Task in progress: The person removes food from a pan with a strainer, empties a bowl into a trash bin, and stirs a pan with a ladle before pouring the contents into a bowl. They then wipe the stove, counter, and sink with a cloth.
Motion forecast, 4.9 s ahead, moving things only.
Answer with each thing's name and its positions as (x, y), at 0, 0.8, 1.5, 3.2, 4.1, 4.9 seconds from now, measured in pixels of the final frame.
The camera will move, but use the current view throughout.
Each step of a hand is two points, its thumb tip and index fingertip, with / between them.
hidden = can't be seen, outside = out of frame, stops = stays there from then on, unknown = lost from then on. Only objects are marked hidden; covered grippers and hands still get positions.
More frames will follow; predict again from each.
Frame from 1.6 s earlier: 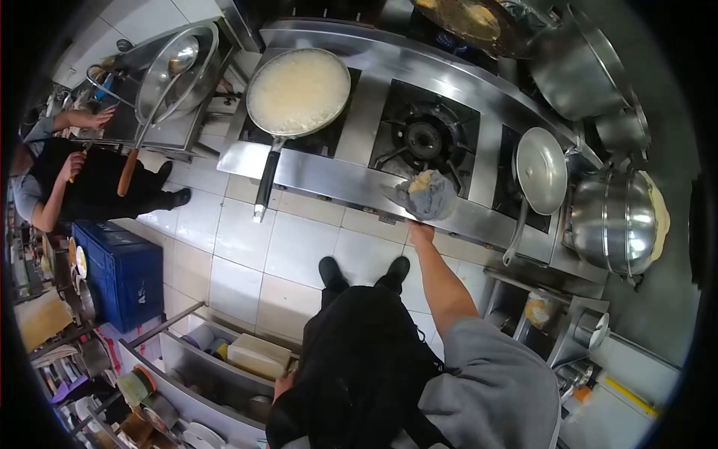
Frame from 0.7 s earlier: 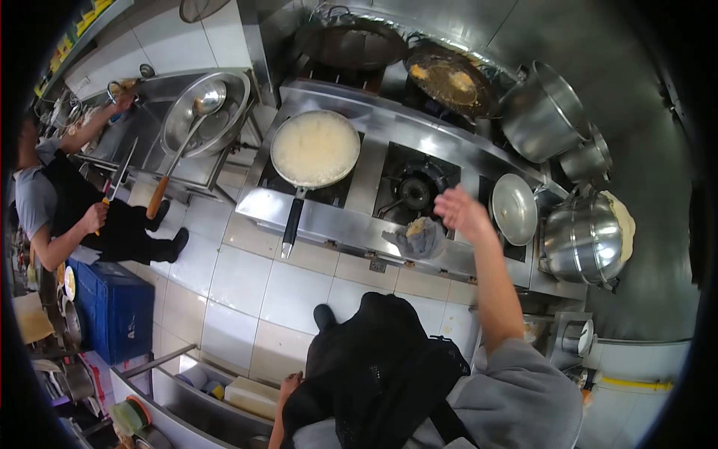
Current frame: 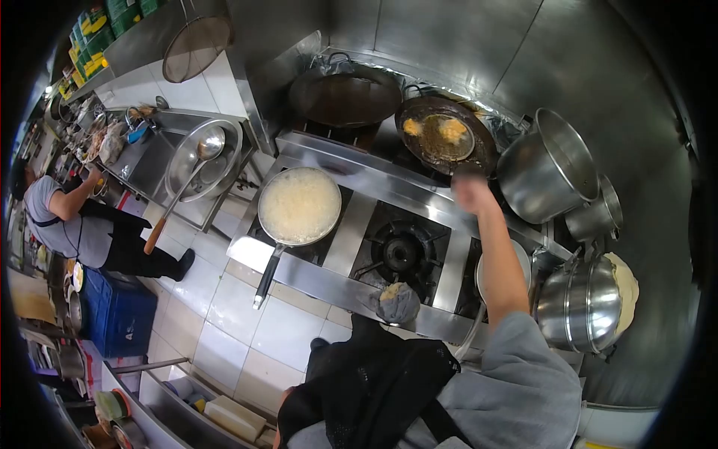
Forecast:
wire mesh strainer: (448, 138) (429, 138) (451, 133) (468, 120) (474, 125) (269, 205)
golden fried food pieces: (450, 130) (426, 126) (450, 123) (459, 107) (466, 114) (251, 203)
left hand: (295, 381)/(294, 387) (293, 379)/(292, 379) (291, 372)/(292, 377) (297, 384)/(295, 385) (277, 397)/(278, 400) (329, 437)/(337, 442)
right hand: (461, 184)/(457, 181) (446, 172)/(442, 170) (464, 181)/(460, 179) (487, 152)/(479, 147) (488, 158)/(480, 155) (386, 295)/(372, 291)

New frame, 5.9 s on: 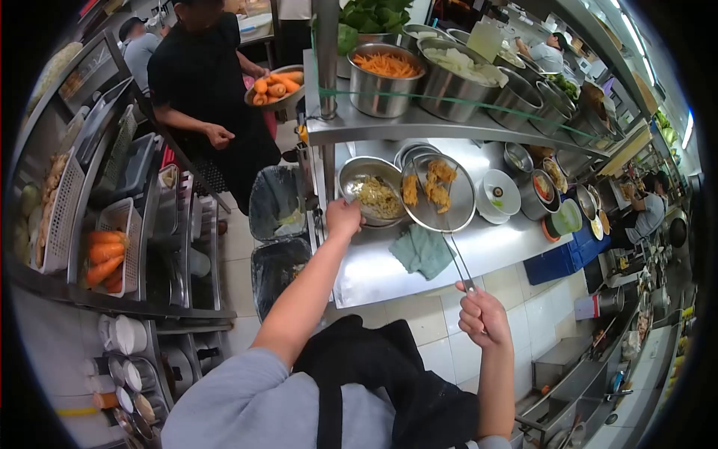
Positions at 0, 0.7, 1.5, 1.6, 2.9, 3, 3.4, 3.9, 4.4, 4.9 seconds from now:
wire mesh strainer: (439, 198) (431, 178) (414, 172) (413, 172) (412, 167) (409, 167) (437, 171) (586, 302) outside outside
golden fried food pieces: (434, 184) (425, 168) (401, 163) (400, 164) (398, 162) (386, 181) (380, 199) (380, 199) (380, 199) hidden
steel mixing bowl: (372, 192) (299, 266) (253, 239) (257, 237) (372, 193) (371, 190) (371, 191) (371, 191) (371, 191) hidden
left hand: (359, 200)/(358, 210) (268, 287)/(270, 291) (253, 257)/(252, 256) (255, 255)/(255, 255) (357, 202)/(357, 214) (357, 201)/(356, 214) (373, 250)/(374, 261) (407, 337)/(401, 339) (464, 351)/(459, 346) (585, 416)/(580, 409)
right hand: (474, 292)/(461, 286) (492, 262)/(477, 259) (477, 258)/(461, 254) (476, 258)/(460, 253) (470, 254)/(460, 250) (466, 255)/(458, 250) (479, 266)/(467, 261) (558, 356)/(554, 347) outside outside

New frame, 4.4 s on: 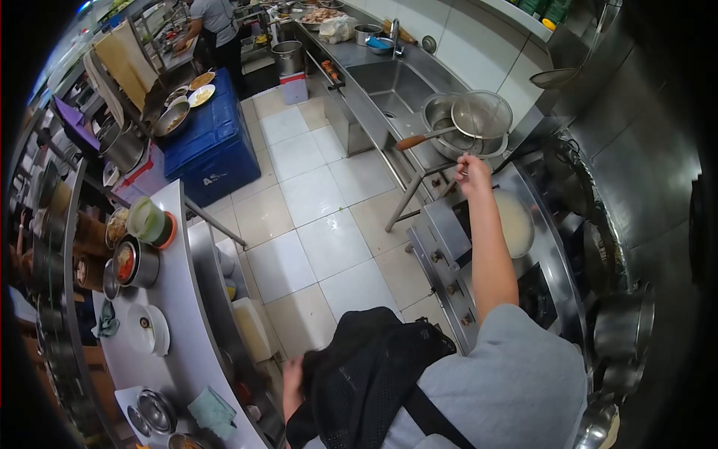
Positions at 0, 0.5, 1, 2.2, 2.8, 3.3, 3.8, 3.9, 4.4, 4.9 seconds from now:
wire mesh strainer: (480, 118) (492, 129) (491, 137) (455, 123) stops
steel ladle with wooden handle: (440, 132) (438, 129) (427, 106) (522, 259) (511, 268) (521, 252) (517, 250) (516, 252) (519, 256) (506, 249)
left hand: (303, 355)/(300, 353) (405, 144)/(393, 145) (405, 129)/(406, 131) (446, 267)/(443, 270) (468, 257)/(459, 258) stops
right hand: (463, 152)/(463, 155) (479, 162)/(477, 165) (461, 156)/(458, 158) (513, 287)/(522, 286) (506, 291)/(504, 298) (519, 279)/(527, 275) (515, 277)/(523, 273) (514, 276)/(521, 273) (516, 281)/(523, 278) (505, 279)/(511, 276)

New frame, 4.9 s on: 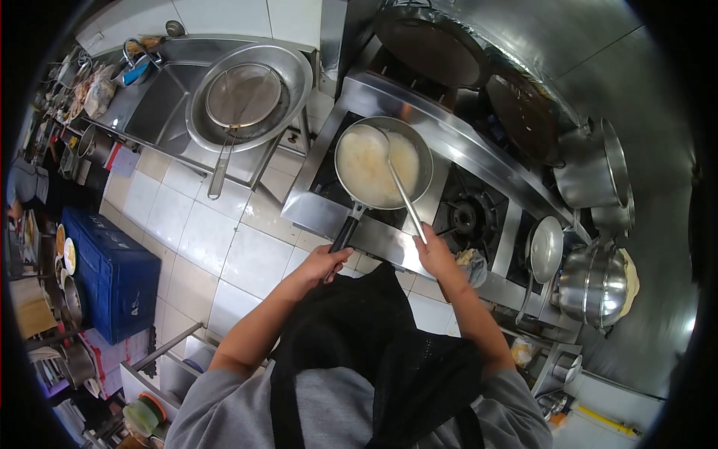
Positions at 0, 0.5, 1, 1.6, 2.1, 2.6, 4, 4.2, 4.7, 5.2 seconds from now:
steel ladle with wooden handle: (402, 191) (414, 185) (401, 192) (411, 219) (437, 213) (410, 228) (475, 211) (507, 226) (647, 250) (638, 207)
frying pan with black handle: (384, 164) (383, 164) (383, 164) (383, 163) (384, 164) (383, 164) (401, 171) (437, 178) (525, 225) (560, 227)
left hand: (353, 250)/(345, 261) (351, 248)/(343, 260) (350, 248)/(343, 259) (349, 248)/(341, 259) (349, 248)/(341, 258) (346, 247)/(340, 257) (376, 268)/(364, 269) (416, 293)/(405, 293) (505, 326)/(498, 327) (543, 306)/(537, 304)
right hand: (419, 239)/(425, 226) (430, 234)/(438, 214) (417, 242)/(423, 220) (431, 266)/(433, 243) (458, 271)/(463, 244) (426, 278)/(425, 257) (479, 282)/(485, 274) (516, 294)/(521, 285) (641, 298)/(645, 286) (643, 223)/(641, 222)

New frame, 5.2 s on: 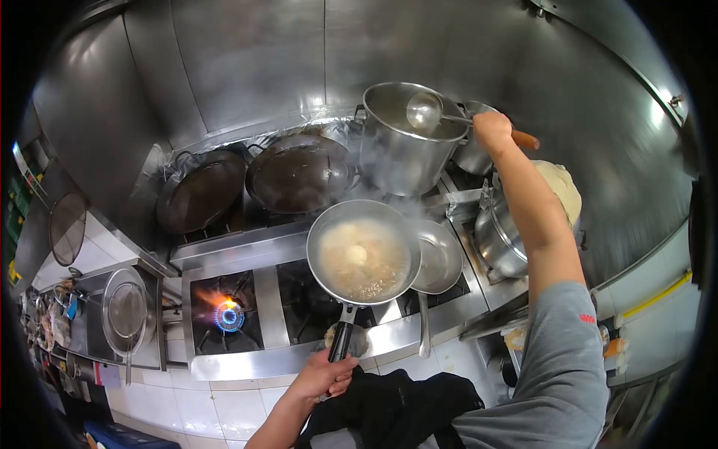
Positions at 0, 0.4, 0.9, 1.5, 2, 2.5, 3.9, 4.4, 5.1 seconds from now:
steel ladle with wooden handle: (462, 121) (456, 126) (458, 113) (410, 207) (237, 366) outside hidden hidden hidden
frying pan with black handle: (363, 254) (374, 220) (373, 208) (325, 271) (238, 436) outside hidden hidden hidden
left hand: (358, 361)/(347, 363) (363, 326)/(352, 327) (362, 311)/(350, 314) (342, 378)/(333, 383) outside outside unknown
right hand: (484, 128)/(484, 129) (475, 127)/(476, 126) (492, 123)/(493, 125) (478, 205)/(464, 189) (313, 336)/(268, 341) outside unknown

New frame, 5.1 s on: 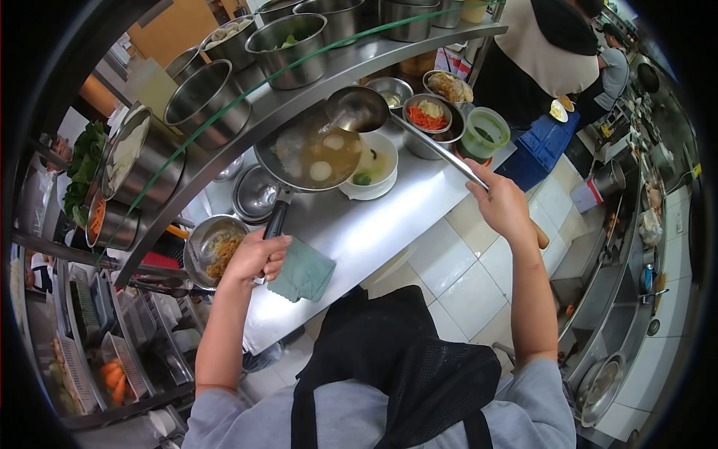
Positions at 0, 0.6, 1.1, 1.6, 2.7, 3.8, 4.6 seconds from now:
steel ladle with wooden handle: (430, 144) (438, 147) (447, 151) (453, 155) (461, 180) outside outside
frying pan with black handle: (309, 146) (311, 143) (318, 139) (317, 132) (334, 121) outside outside
left hand: (290, 239)/(282, 242) (291, 231)/(281, 236) (291, 223)/(280, 229) (287, 213)/(279, 219) (298, 221)/(291, 224) outside outside
right hand: (477, 188)/(473, 165) (483, 192)/(480, 168) (489, 199)/(488, 177) (491, 201)/(491, 179) (491, 233)/(489, 215) outside outside

